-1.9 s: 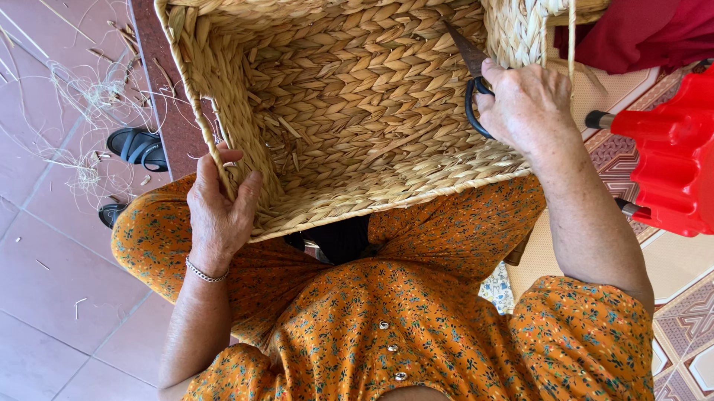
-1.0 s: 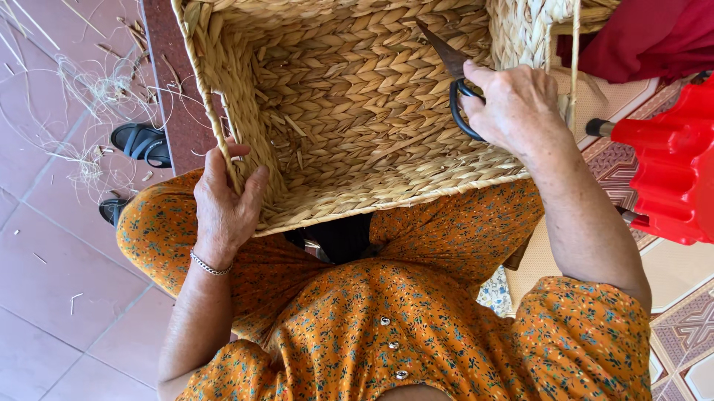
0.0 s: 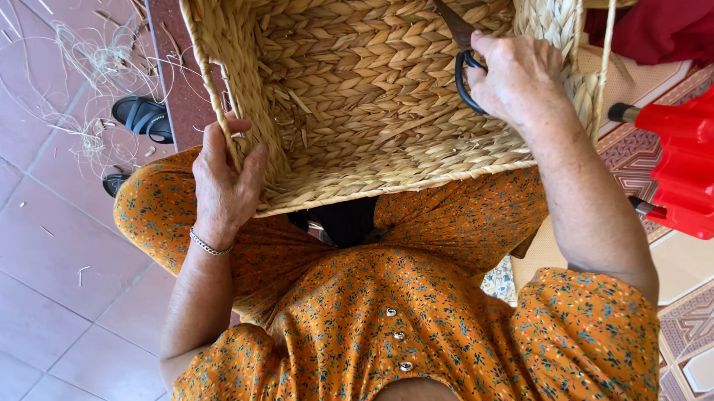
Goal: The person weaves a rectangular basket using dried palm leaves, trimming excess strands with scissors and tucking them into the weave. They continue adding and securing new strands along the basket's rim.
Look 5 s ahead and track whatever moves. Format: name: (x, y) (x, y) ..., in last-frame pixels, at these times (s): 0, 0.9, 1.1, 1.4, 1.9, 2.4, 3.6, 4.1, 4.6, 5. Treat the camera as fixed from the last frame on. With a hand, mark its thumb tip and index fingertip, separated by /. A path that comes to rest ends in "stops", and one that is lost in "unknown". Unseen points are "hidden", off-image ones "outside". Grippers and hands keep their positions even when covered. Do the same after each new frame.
woven rectangular basket: (385, 72) (383, 90) (381, 91) (379, 90) (388, 83) (381, 75) (405, 46) (414, 45) (416, 39) (415, 36)
black-handled scissors: (469, 45) (413, 138) (408, 137) (397, 132) (475, 125) (615, 200) (355, 63) (345, 82) (327, 74) (323, 67)
left hand: (260, 148)/(242, 126) (265, 161)/(239, 130) (262, 160)/(237, 129) (258, 158)/(233, 128) (239, 130)/(233, 115) (195, 91)/(223, 67) (169, 18)/outside (204, 33)/(200, 26) (184, 29)/(193, 27) (185, 49)/(193, 34)
right hand: (475, 72)/(475, 38) (429, 161)/(420, 135) (420, 159)/(412, 135) (415, 152)/(400, 125) (496, 158)/(495, 116) (594, 216)/(626, 203) (355, 113)/(371, 59) (348, 130)/(354, 69) (336, 125)/(337, 60) (337, 117)/(337, 53)

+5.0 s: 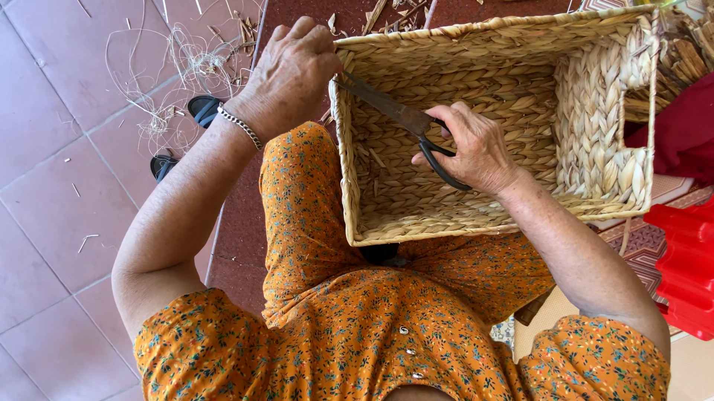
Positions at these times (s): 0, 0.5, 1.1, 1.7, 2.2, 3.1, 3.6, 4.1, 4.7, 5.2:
woven rectangular basket: (486, 123) (493, 122) (490, 124) (490, 124) (485, 114) (489, 133) (489, 132) (486, 134) (484, 132) (493, 138)
black-handled scissors: (416, 123) (387, 92) (388, 96) (449, 117) (471, 146) (385, 96) (385, 98) (377, 95) (375, 97) (560, 123)
left hand: (323, 79)/(335, 71) (328, 86)/(333, 75) (275, 34)/(289, 34) (317, 173)/(322, 161) (325, 55)/(316, 59) (353, 157)/(321, 97) (352, 160)/(322, 99) (348, 161)/(322, 99) (347, 162)/(319, 102) (343, 87)/(335, 95)
right hand: (413, 161)/(431, 116) (383, 136)/(394, 74) (388, 126)/(410, 87) (441, 149)/(461, 105) (458, 180)/(484, 134) (392, 140)/(387, 72) (396, 141)/(396, 78) (388, 141)/(386, 71) (391, 128)/(399, 73) (530, 148)/(574, 102)

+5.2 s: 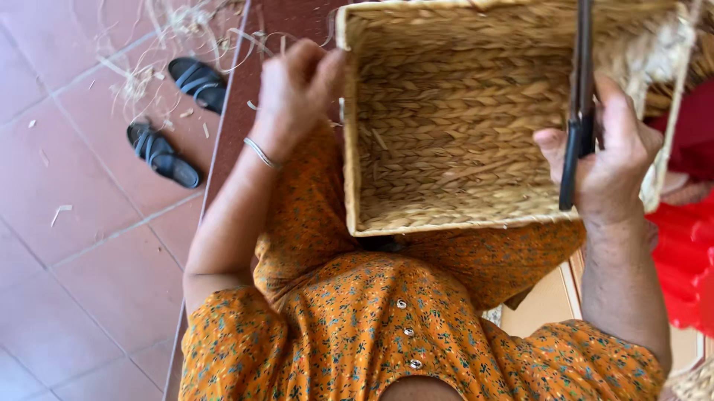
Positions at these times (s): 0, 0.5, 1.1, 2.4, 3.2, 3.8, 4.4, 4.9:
woven rectangular basket: (496, 117) (477, 118) (457, 125) (488, 128) (478, 138) (469, 111) (475, 92) (400, 46)
black-handled scissors: (580, 106) (661, 246) (619, 267) (573, 288) (568, 267) stops
left hand: (340, 58)/(331, 66) (327, 28)/(332, 40) (320, 29)/(307, 53) (327, 58)/(329, 59) (382, 222)/(394, 206) (385, 225)/(377, 207) (412, 139)/(368, 154) outside
right hand: (540, 131)/(588, 81) (649, 253)/(667, 238) (615, 268)/(628, 261) (557, 282)/(576, 288) (588, 257)/(603, 251) (597, 196)/(634, 188) (548, 187)/(541, 146) (514, 66)/(459, 46)

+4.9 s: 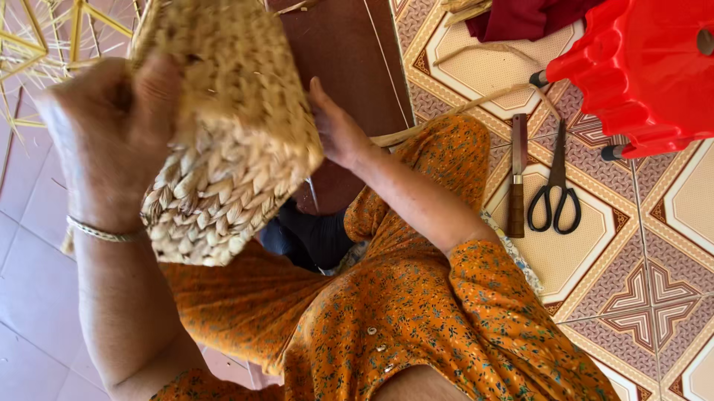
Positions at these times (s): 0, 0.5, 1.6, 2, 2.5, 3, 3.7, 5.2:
woven rectangular basket: (223, 134) (197, 146) (179, 136) (174, 121) (178, 124) (179, 149) (202, 147) (207, 202)
dried palm leaf strand: hidden hidden hidden hidden (466, 16) (314, 96) (311, 118) (321, 143)
left hand: (166, 61)/(141, 124) (114, 46)/(102, 93) (89, 59)/(78, 97) (90, 42)/(70, 81) (97, 50)/(80, 84) (111, 96)/(77, 83) (161, 182)/(98, 162) (232, 224)/(227, 217)
right hand: (315, 85)/(277, 99) (338, 86)/(335, 91) outside outside outside (251, 101)/(256, 98) (256, 107)/(264, 101) (273, 190)/(265, 187)

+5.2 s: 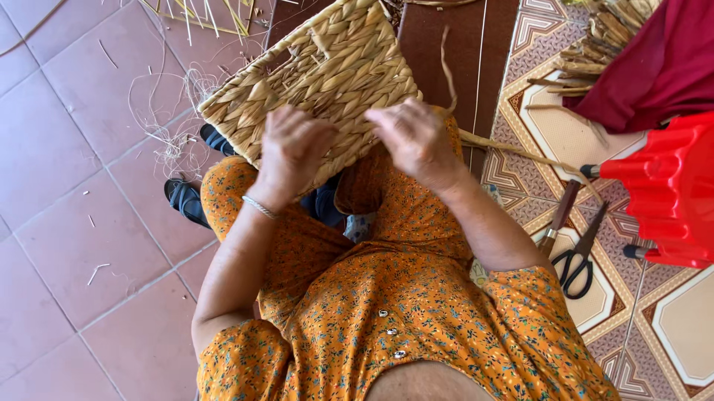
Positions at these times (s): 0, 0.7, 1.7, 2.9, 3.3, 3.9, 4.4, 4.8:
black-handled scissors: (583, 248) (583, 248) (586, 250) (590, 274) (568, 229) (522, 175) (519, 191) (537, 193)
dried palm leaf strand: (446, 95) (436, 129) hidden (431, 95) (414, 83) (519, 105) (521, 121) (530, 125)
left hand: (332, 130)/(334, 121) (378, 147)/(386, 131) (441, 53)/(439, 73) (441, 61)/(447, 60) (467, 42)/(472, 45) (509, 112)/(501, 112) (515, 123)/(507, 122) (521, 135)/(514, 135)
right hand: (373, 121)/(370, 114) (471, 121)/(485, 126) (565, 252)/(571, 256) (573, 279)/(600, 280) (575, 262)/(555, 229) (538, 225)/(506, 166) (531, 235)/(503, 182) (558, 228)/(520, 181)

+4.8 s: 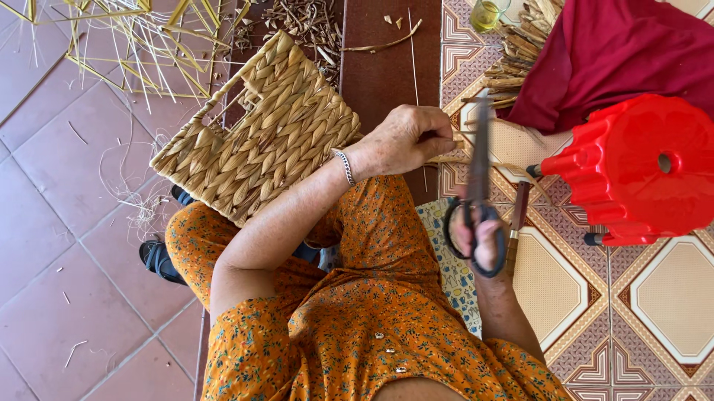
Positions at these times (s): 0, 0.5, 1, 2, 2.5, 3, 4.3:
woven rectangular basket: (257, 131) (257, 131) (257, 131) (260, 159) stops
black-handled scissors: (476, 195) (484, 195) (450, 189) stops
dried palm leaf strand: (455, 136) (338, 93) (328, 154) (285, 111) (279, 127) (282, 124) (328, 155)
left hand: (449, 145)/(444, 146) (301, 87)/(291, 79) (319, 166)/(315, 160) (268, 119)/(269, 113) (263, 129)/(276, 122) (250, 122)/(267, 121) (250, 129)/(260, 142)
right hand: (498, 224)/(462, 187) (475, 212)/(492, 198) (342, 160)/(340, 151) (290, 117)/(280, 106) (297, 130)/(277, 120) (288, 128)/(283, 122) (312, 163)/(304, 150)

